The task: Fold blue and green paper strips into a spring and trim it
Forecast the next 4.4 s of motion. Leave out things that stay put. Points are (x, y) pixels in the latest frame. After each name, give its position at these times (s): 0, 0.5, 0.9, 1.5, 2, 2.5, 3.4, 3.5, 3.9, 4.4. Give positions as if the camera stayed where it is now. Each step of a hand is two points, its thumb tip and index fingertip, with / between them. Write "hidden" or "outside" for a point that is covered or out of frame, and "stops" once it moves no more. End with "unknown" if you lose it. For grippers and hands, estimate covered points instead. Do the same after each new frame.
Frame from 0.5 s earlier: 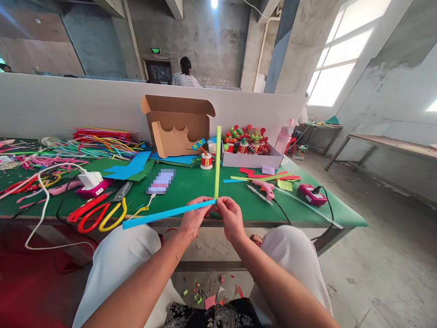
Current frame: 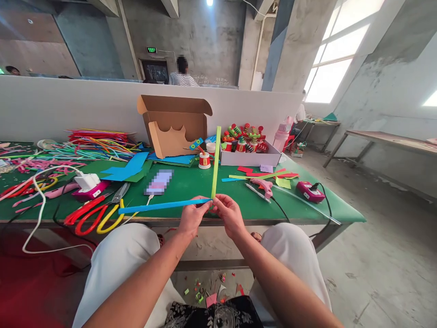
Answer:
lime green paper strip: (216, 164) (223, 166) (250, 168) (239, 160) (248, 166) (250, 169) (249, 172) (248, 172) (247, 172) (251, 174)
blue paper strip: (165, 206) (164, 210) (182, 185) (179, 184) (193, 163) (193, 161) (201, 157) stops
left hand: (215, 200)/(211, 204) (215, 202)/(211, 205) (219, 190)/(217, 193) (210, 186)/(209, 189) (211, 181)/(209, 187) (210, 184)/(208, 189) (215, 181)/(211, 187) stops
right hand: (213, 199)/(214, 200) (211, 201)/(213, 204) (217, 189)/(220, 192) (208, 182)/(210, 186) stops

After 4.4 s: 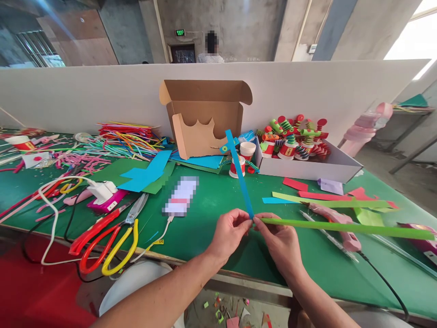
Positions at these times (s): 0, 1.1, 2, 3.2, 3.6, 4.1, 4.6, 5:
lime green paper strip: (341, 227) (345, 230) (342, 223) (338, 238) (276, 282) (200, 263) (205, 266) (214, 201)
blue paper strip: (240, 174) (239, 175) (238, 176) (245, 181) (244, 179) (241, 178) (248, 176) (277, 180)

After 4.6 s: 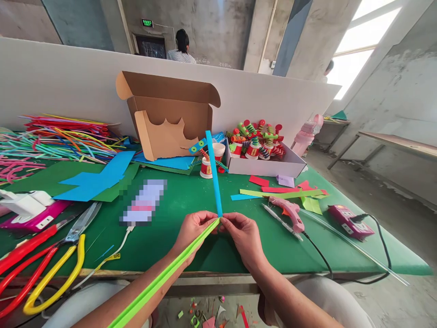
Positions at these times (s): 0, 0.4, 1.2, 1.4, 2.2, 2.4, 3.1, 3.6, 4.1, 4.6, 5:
lime green paper strip: (169, 271) (179, 202) (191, 188) (191, 183) (169, 167) (173, 171) (207, 178) (213, 176) (212, 180) stops
blue paper strip: (214, 175) (241, 177) (263, 189) (254, 190) (231, 171) (232, 173) (281, 215) (293, 237) (292, 233) (157, 270) (157, 269)
left hand: (225, 218)/(222, 221) (226, 216)/(219, 219) (223, 217)/(220, 219) (219, 213)/(215, 222) (199, 196)/(197, 200) (203, 199)/(201, 203) (223, 217)/(218, 221) (223, 216)/(219, 219) (224, 216)/(219, 220) (225, 219)/(219, 222) (225, 220)/(221, 224)
right hand: (220, 218)/(220, 218) (222, 216)/(223, 218) (220, 217)/(222, 223) (220, 219)/(225, 224) (233, 213)/(231, 219) (234, 212)/(229, 211) (220, 218)/(223, 222) (220, 217)/(223, 219) (225, 217)/(223, 219) (222, 217)/(222, 222) (221, 216)/(218, 220)

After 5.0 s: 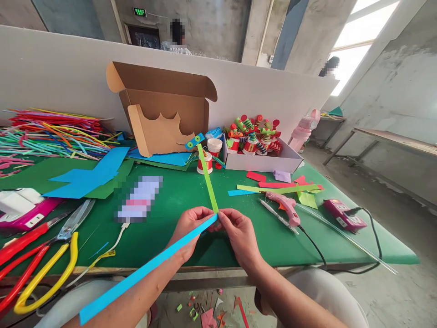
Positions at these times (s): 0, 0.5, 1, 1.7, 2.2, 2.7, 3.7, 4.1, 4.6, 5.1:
lime green paper strip: (208, 175) (208, 174) (218, 179) (242, 177) (254, 208) (282, 240) (264, 228) (277, 252) (283, 278) (251, 306)
blue paper strip: (153, 264) (155, 262) (155, 235) (162, 225) (182, 247) (198, 205) (190, 203) (206, 211) (204, 209) (200, 208)
left hand: (222, 215)/(218, 219) (223, 215)/(218, 219) (221, 214)/(216, 218) (225, 224)/(220, 225) (237, 269)/(228, 262) (224, 257)/(217, 253) (208, 260)/(198, 254) (221, 269)/(210, 264) (221, 262)/(211, 259) (226, 261)/(213, 259)
right hand: (218, 212)/(215, 215) (219, 211)/(216, 216) (220, 211)/(217, 217) (219, 220)/(224, 224) (228, 261)/(227, 262) (219, 257)/(218, 254) (317, 214)/(305, 212) (217, 264)/(215, 252) (216, 263)/(216, 252) (218, 258)/(215, 251)

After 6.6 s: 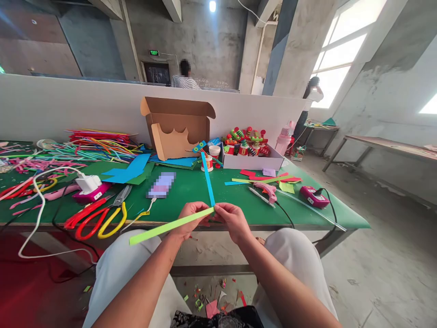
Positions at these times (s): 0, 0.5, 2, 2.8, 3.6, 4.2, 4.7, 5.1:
lime green paper strip: (173, 225) (171, 215) (181, 197) (195, 180) (204, 176) (201, 178) (209, 174) (213, 177)
blue paper strip: (208, 179) (214, 176) (226, 175) (240, 188) (250, 196) (177, 239) (176, 225) (173, 216)

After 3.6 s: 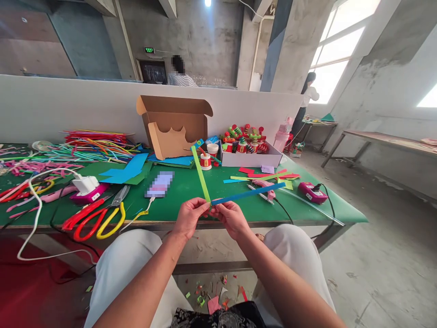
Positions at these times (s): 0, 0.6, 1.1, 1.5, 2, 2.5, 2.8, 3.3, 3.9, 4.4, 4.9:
lime green paper strip: (201, 174) (199, 176) (207, 172) (210, 175) (219, 171) (226, 172) (236, 182) (246, 197) (235, 184) (251, 201) (249, 198)
blue paper strip: (249, 193) (176, 237) (175, 224) (171, 214) (176, 197) (183, 187) (182, 180) (200, 172) (186, 166) (205, 173) (205, 173)
left hand: (213, 203)/(209, 206) (215, 204)/(212, 206) (216, 205)/(212, 205) (213, 202)/(210, 206) (213, 202)/(210, 205) (213, 201)/(210, 207) (213, 203)/(209, 208) (212, 203)/(210, 207) (199, 195)/(195, 196) (214, 204)/(210, 205) (213, 203)/(210, 205)
right hand: (215, 202)/(214, 204) (213, 202)/(215, 203) (214, 202)/(214, 204) (214, 202)/(214, 205) (212, 203)/(213, 204) (212, 204)/(213, 204) (212, 203)/(215, 206) (211, 203)/(211, 203) (263, 176)/(261, 177) (212, 204)/(213, 204) (214, 202)/(213, 203)

